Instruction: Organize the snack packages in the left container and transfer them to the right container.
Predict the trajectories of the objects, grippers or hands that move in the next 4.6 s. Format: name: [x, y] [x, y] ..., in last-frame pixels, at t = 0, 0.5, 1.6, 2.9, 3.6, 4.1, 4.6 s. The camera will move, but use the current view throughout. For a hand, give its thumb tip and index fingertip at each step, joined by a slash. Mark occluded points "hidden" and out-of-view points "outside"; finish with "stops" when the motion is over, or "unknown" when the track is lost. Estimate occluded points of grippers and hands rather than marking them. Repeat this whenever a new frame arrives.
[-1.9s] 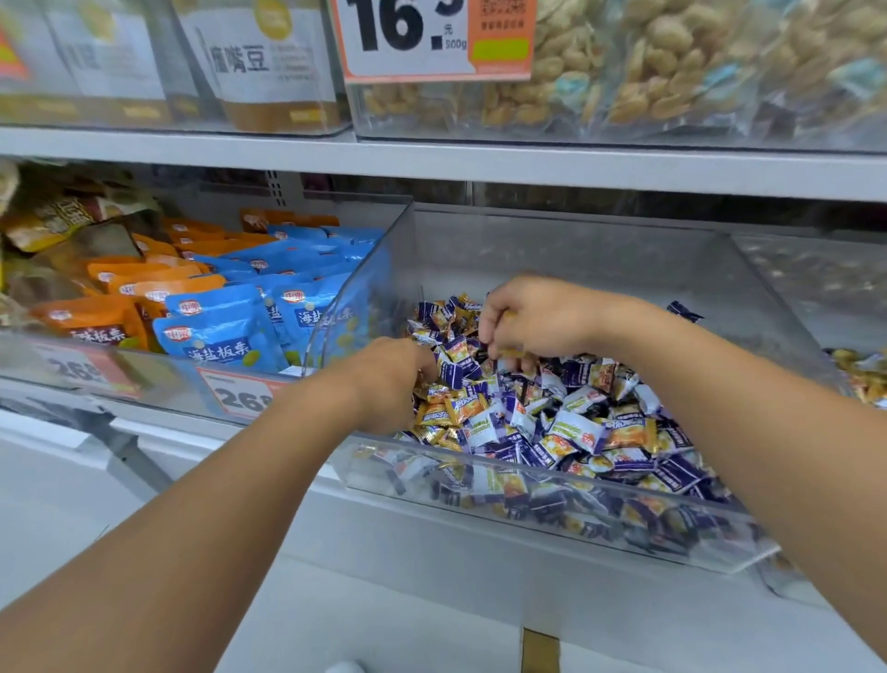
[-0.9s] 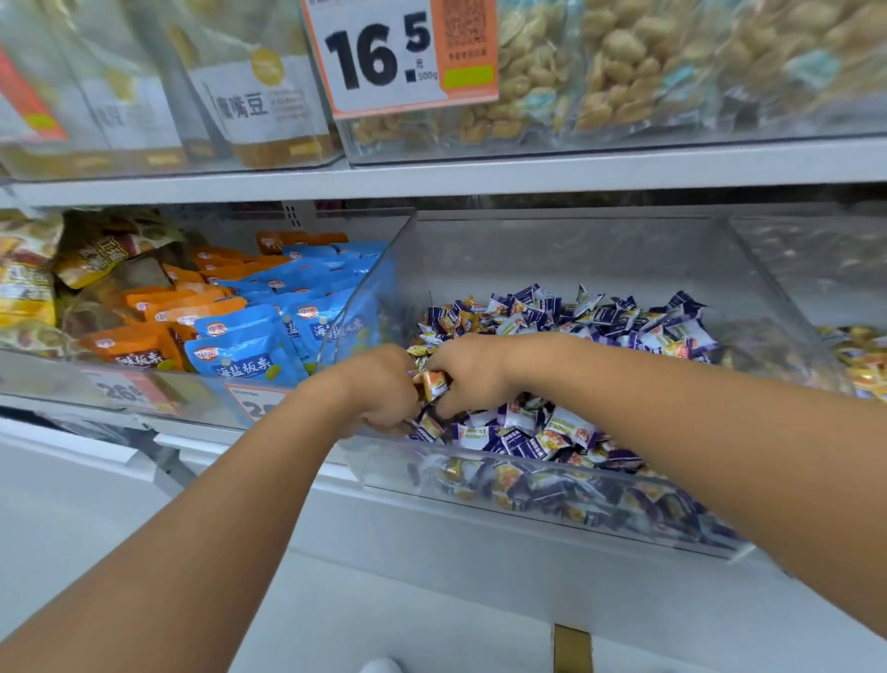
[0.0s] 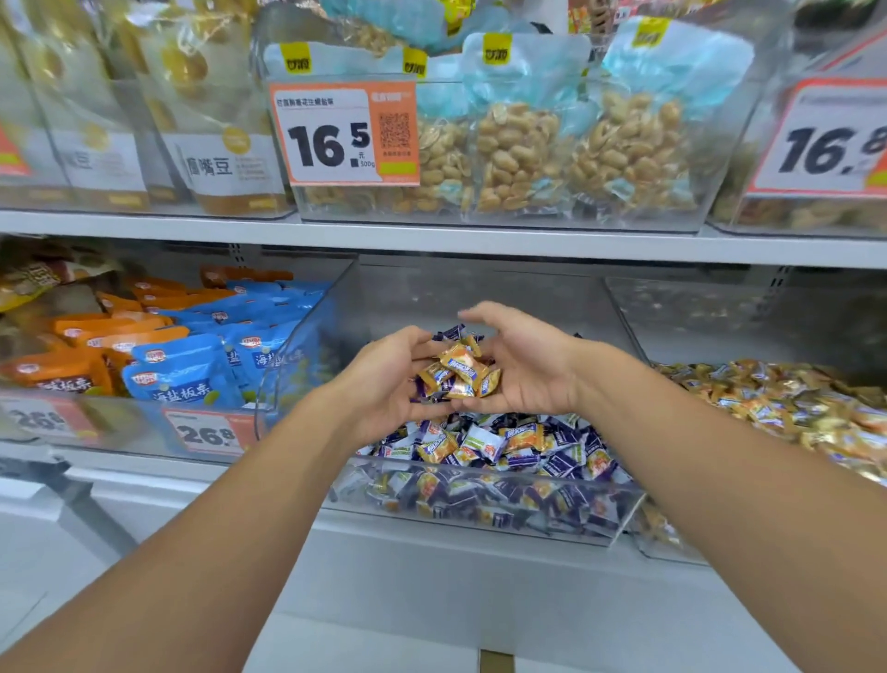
handful of gold-wrapped candies: [459, 370] [472, 368] [517, 356] [513, 366] [514, 369] [632, 348] [876, 380]
few gold-wrapped candies: hidden hidden [440, 435] [443, 445] [430, 439] [495, 347] [719, 341]
left hand: [429, 340]/[458, 355] [453, 367]/[466, 346] [446, 461]/[455, 427] [447, 470]/[454, 447] [430, 461]/[433, 447] [512, 334]/[528, 323] [710, 317]/[742, 319]
right hand: [452, 324]/[437, 369] [461, 328]/[450, 359] [485, 342]/[505, 350] [483, 349]/[500, 360] [483, 353]/[500, 364] [587, 315]/[620, 346] [833, 345]/[870, 372]

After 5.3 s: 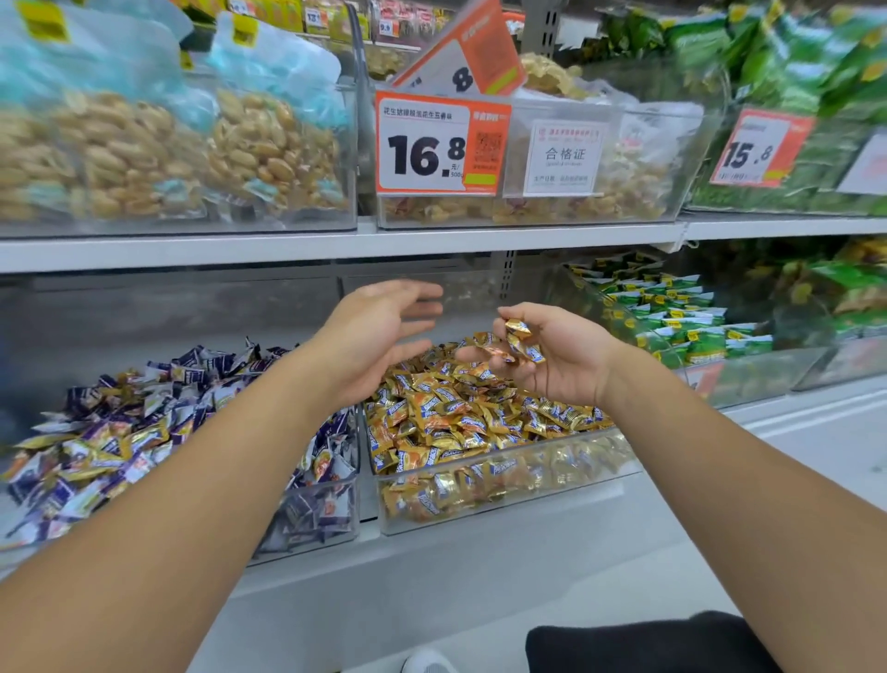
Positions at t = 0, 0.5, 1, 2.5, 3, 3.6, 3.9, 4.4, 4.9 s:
handful of gold-wrapped candies: [520, 346] [487, 346] hidden hidden hidden hidden hidden hidden hidden
handful of gold-wrapped candies: hidden hidden hidden hidden [101, 450] [92, 450] [87, 433] [164, 361] [150, 371]
left hand: [414, 291]/[442, 294] [356, 320]/[382, 326] [351, 339]/[373, 324] [8, 445]/[57, 449] [111, 471]/[66, 476] [44, 403]/[34, 421] [12, 455]/[47, 443] [75, 386]/[70, 404] [85, 437]/[77, 431]
right hand: [498, 316]/[507, 333] [511, 284]/[480, 314] [503, 295]/[485, 312] [263, 395]/[247, 411] [145, 460]/[145, 437] [107, 466]/[138, 437] [97, 432]/[121, 426] [136, 357]/[140, 350] [102, 422]/[100, 411]

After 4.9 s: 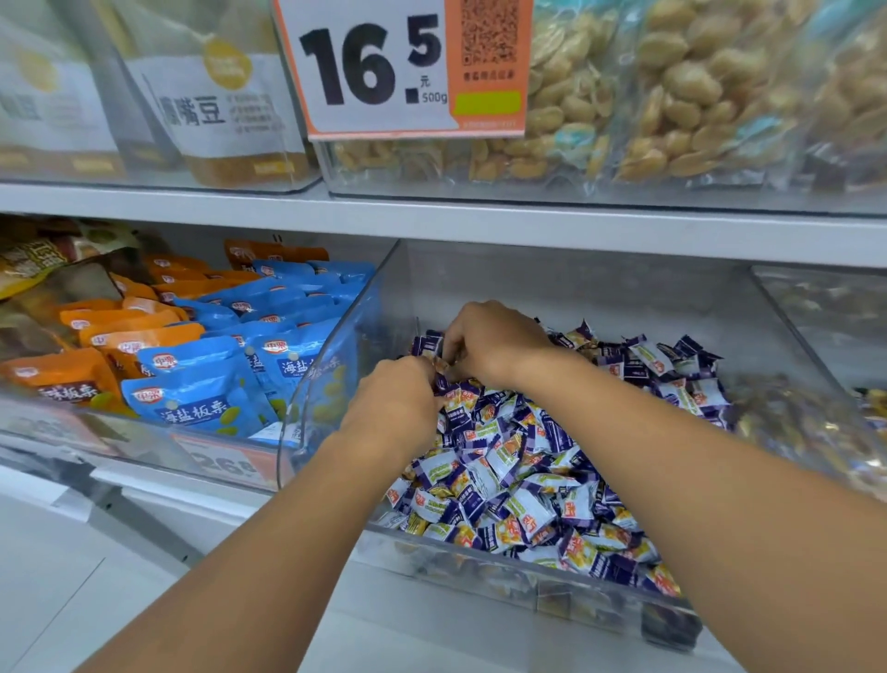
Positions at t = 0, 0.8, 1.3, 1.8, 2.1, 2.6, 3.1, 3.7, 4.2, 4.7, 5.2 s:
few gold-wrapped candies: hidden [416, 363] [420, 362] [424, 353] [427, 348] [431, 339] [422, 382] [564, 414] outside hidden hidden
handful of gold-wrapped candies: [499, 339] [466, 342] [516, 302] [466, 340] [485, 318] [462, 338] [457, 347] [641, 398] outside outside outside
left hand: [439, 391]/[430, 381] [420, 365]/[439, 366] [427, 360]/[439, 368] [441, 366]/[442, 352] [439, 374]/[436, 366] [444, 342]/[428, 366] [444, 385]/[419, 411] [628, 452]/[569, 450] outside outside outside
right hand: [445, 376]/[444, 364] [474, 354]/[476, 339] [487, 264]/[502, 291] [475, 350]/[478, 348] [488, 342]/[506, 340] [480, 338]/[484, 342] [455, 354]/[473, 347] [628, 430]/[674, 467] outside outside outside

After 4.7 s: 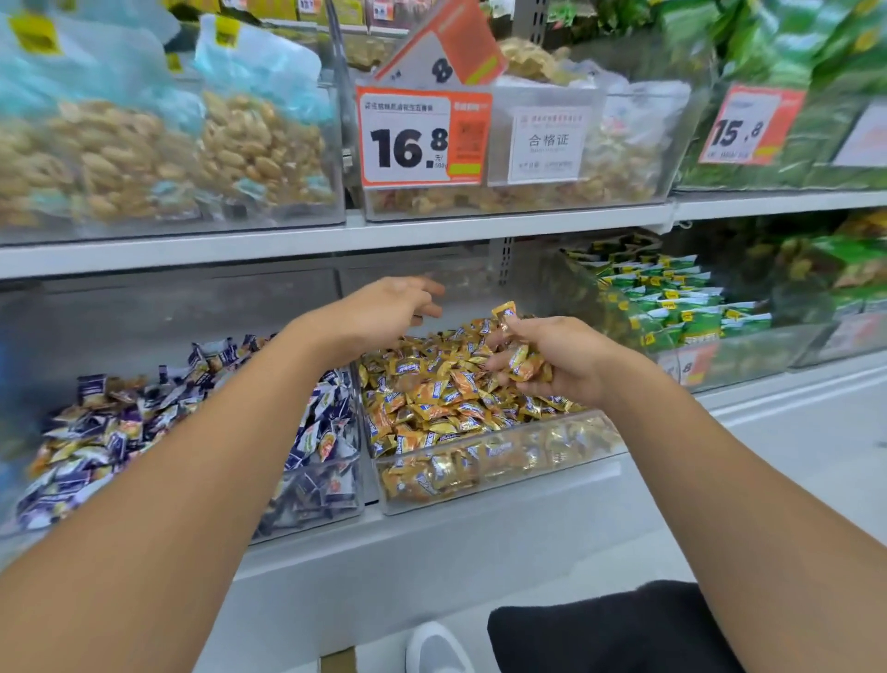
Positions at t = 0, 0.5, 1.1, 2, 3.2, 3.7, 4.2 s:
handful of gold-wrapped candies: [518, 350] [508, 286] hidden hidden hidden hidden hidden
pile of purple-and-white snack packets: [180, 430] [180, 430] [180, 430] [234, 443] [207, 452] [242, 438] [240, 421]
left hand: [427, 294]/[448, 288] [385, 314]/[400, 299] [271, 360]/[291, 344] outside/[16, 385] outside [54, 464]/[48, 428] [132, 476]/[110, 434]
right hand: [507, 321]/[489, 345] [512, 289]/[483, 310] [494, 346]/[487, 339] [75, 506]/[73, 490] [57, 577]/outside [146, 440]/[96, 443] [156, 399]/[145, 389]

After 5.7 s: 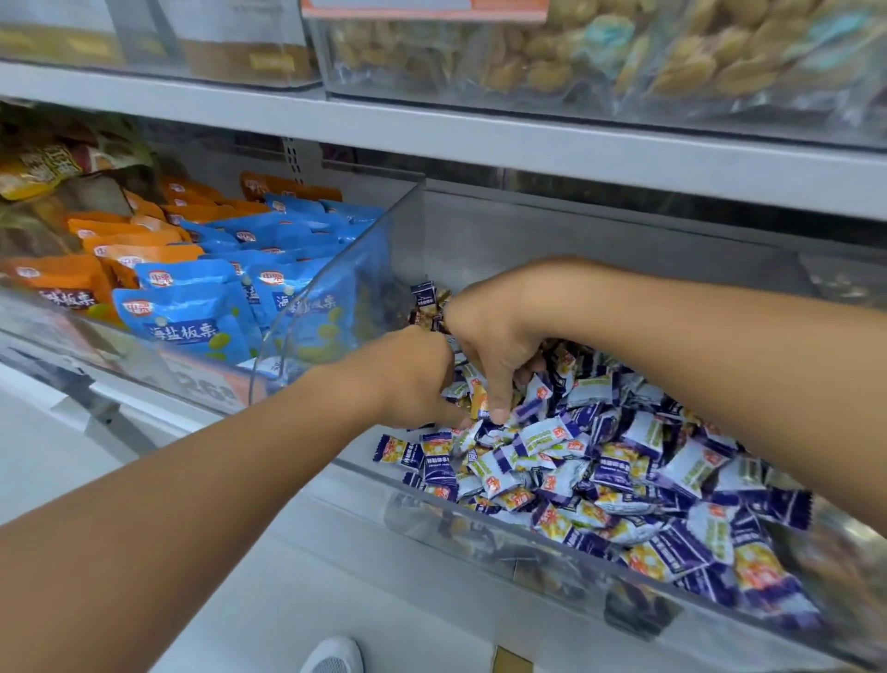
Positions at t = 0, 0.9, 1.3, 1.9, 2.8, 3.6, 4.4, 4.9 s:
left hand: [472, 421]/[430, 393] [474, 407]/[424, 394] [435, 394]/[397, 395] [426, 376]/[406, 371] [430, 430]/[412, 412] [450, 470]/[419, 440] [426, 391]/[389, 385] [426, 333]/[404, 359]
right hand: [500, 417]/[508, 384] [508, 350]/[500, 320] [489, 349]/[486, 383] [513, 417]/[547, 403] [499, 384]/[477, 385] [504, 418]/[496, 404] [464, 440]/[485, 414] [463, 262]/[485, 290]

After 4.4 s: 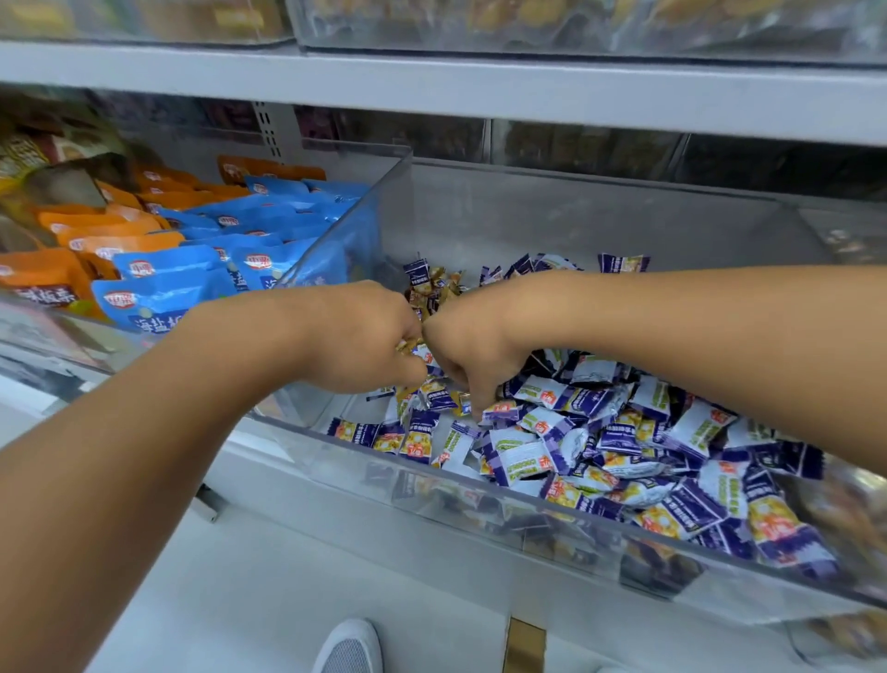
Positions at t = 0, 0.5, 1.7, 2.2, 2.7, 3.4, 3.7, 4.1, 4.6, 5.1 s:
few gold-wrapped candies: hidden hidden hidden hidden hidden [398, 321] [445, 310] outside outside hidden
handful of gold-wrapped candies: hidden [504, 248] [474, 265] [470, 246] [456, 266] [447, 271] [504, 287] outside outside hidden
left hand: [423, 365]/[384, 362] [419, 308]/[398, 335] [390, 325]/[402, 311] [408, 344]/[408, 333] [411, 297]/[409, 322] [389, 302]/[396, 323] [433, 285]/[434, 306] outside outside outside
right hand: [464, 413]/[484, 387] [452, 233]/[476, 260] [456, 302]/[463, 287] [462, 267]/[489, 276] [449, 283]/[459, 278] [444, 283]/[445, 283] [493, 260]/[526, 273] outside outside unknown

